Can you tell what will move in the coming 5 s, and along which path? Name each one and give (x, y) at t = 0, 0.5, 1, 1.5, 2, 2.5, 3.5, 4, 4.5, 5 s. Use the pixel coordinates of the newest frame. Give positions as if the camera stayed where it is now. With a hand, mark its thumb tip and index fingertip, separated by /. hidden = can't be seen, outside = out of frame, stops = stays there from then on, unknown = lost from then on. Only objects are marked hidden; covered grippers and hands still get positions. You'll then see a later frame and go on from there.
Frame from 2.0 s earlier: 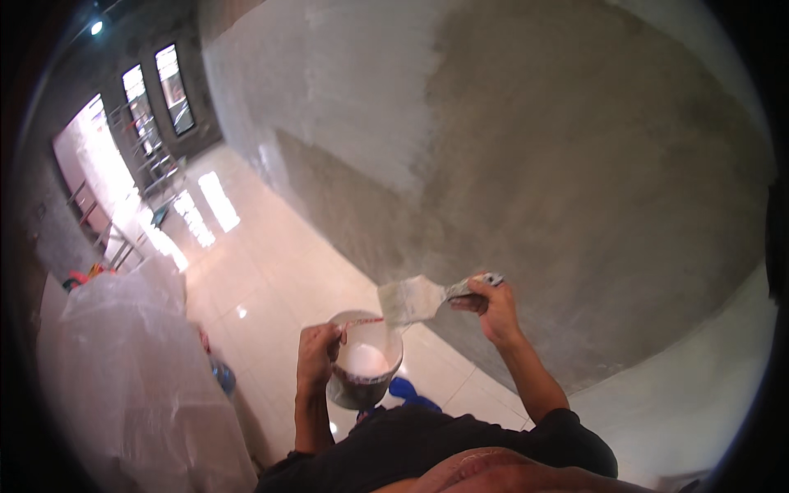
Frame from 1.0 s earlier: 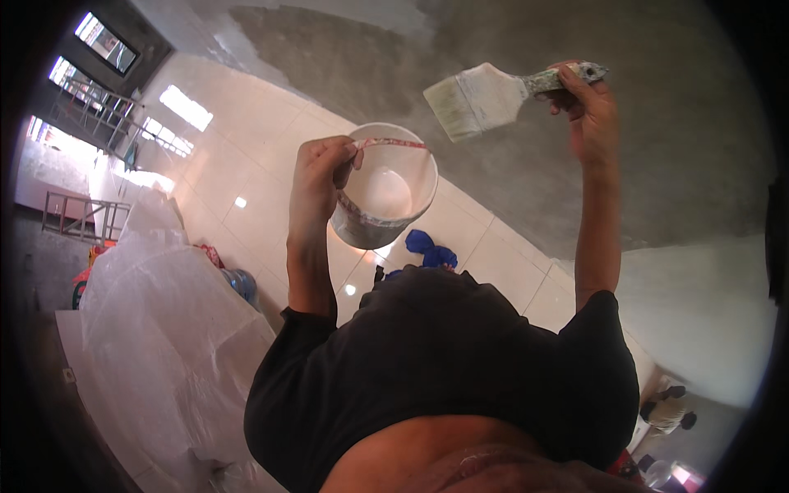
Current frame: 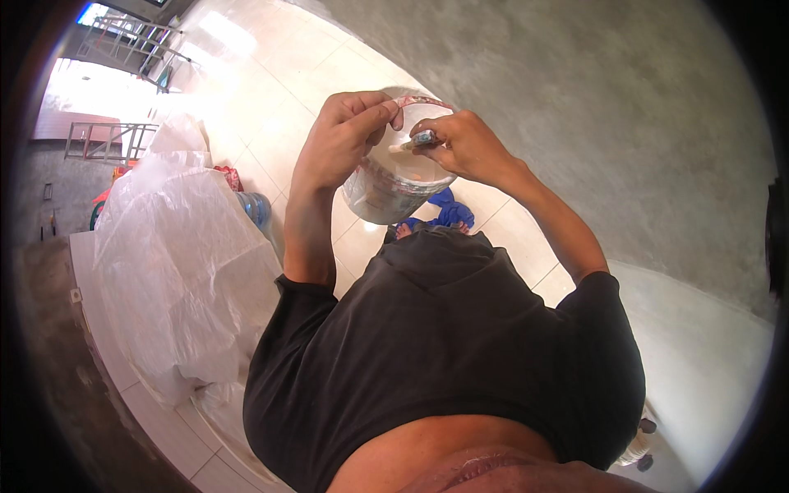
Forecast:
small white paint bucket: (397, 163) (381, 170) (393, 172) (382, 149) (381, 149) (379, 154) (380, 149) (371, 130) (360, 116) (357, 113)
wide paintbrush: (412, 144) (420, 138) (418, 146) (419, 127) (418, 129) (430, 150) (426, 134) (431, 122) (406, 115) (410, 113)
left hand: (394, 102)/(397, 127) (365, 124)/(373, 146) (374, 124)/(367, 148) (372, 101)/(367, 118) (365, 87)/(362, 104) (368, 98)/(366, 120) (362, 91)/(363, 113) (373, 86)/(369, 107) (368, 73)/(363, 94) (365, 67)/(363, 87)
right hand: (424, 151)/(419, 135) (425, 148)/(428, 133) (421, 144)/(423, 136) (416, 137)/(427, 130) (412, 131)/(423, 132) (427, 162)/(436, 155) (433, 141)/(440, 140) (426, 128)/(439, 126) (412, 120)/(425, 119) (418, 114)/(425, 113)

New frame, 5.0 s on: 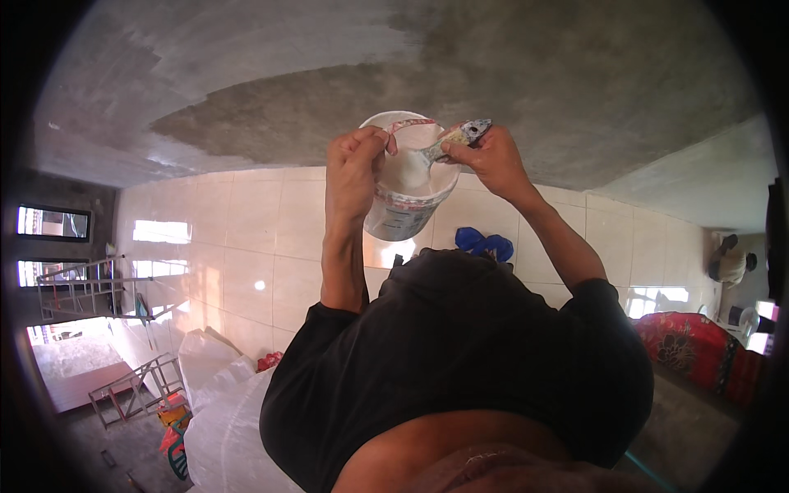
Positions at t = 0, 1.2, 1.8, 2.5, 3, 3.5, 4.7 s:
wide paintbrush: (434, 152) (441, 132) (435, 149) (534, 7) hidden hidden hidden
left hand: (382, 132)/(391, 152) (388, 136)/(398, 156) (387, 137)/(397, 156) (365, 125)/(376, 139) (357, 129)/(370, 142) (357, 135)/(368, 148) (346, 132)/(355, 149)
right hand: (445, 146)/(443, 143) (445, 144)/(447, 132) (454, 143)/(451, 137) (577, 8)/(569, 7) unknown

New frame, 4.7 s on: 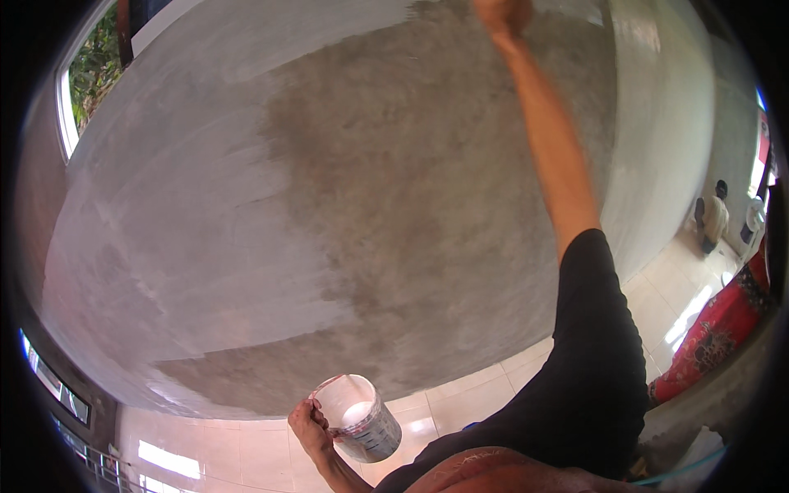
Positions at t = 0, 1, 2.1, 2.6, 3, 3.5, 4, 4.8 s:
small white paint bucket: (359, 419) (360, 420) (351, 416) (342, 419) (342, 417) (365, 400) (405, 393) (410, 395)
wide paintbrush: hidden (549, 20) outside (241, 47) (262, 19) (404, 294) (413, 376) (416, 376)
left hand: (307, 397)/(317, 407) (294, 403)/(307, 413) (303, 401)/(316, 409) (311, 398)/(322, 407) (307, 397)/(318, 408) (324, 387)/(324, 394) (370, 361)/(380, 378) (383, 369)/(394, 381)
right hand: outside outside/(568, 6) outside/(471, 1) (228, 60)/(231, 57) (259, 24)/(275, 29) (415, 273)/(412, 270) (426, 378)/(416, 369) (429, 383)/(421, 373)

